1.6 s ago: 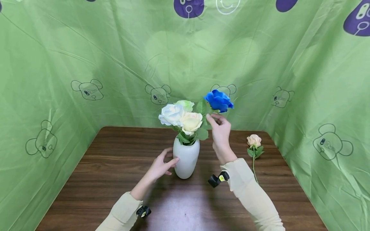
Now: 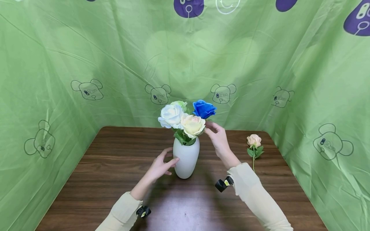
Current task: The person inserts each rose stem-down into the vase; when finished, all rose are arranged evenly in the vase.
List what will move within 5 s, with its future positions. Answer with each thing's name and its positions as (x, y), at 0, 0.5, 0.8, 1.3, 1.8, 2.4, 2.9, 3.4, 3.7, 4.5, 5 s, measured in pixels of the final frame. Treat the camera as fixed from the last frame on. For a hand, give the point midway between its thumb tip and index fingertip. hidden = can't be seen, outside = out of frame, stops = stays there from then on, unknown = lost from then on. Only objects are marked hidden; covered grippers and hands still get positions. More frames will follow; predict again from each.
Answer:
peach rose: (254, 148) (254, 148) (254, 148) (254, 148) (255, 148) (252, 147) (248, 148) (250, 149) (250, 143) (234, 112) (252, 93)
right hand: (202, 125) (226, 133) (236, 143) (250, 155) (254, 163) (252, 167) (249, 167) (245, 165) (243, 161) (228, 144) (227, 128)

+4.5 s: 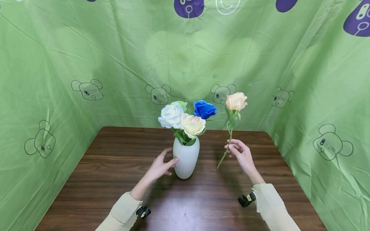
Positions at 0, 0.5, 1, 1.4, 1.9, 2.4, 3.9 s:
peach rose: (234, 112) (252, 93) (240, 86) (209, 107) (195, 117) (183, 145) hidden
right hand: (228, 144) (227, 128) (213, 125) (198, 139) (192, 144) (190, 144) unknown

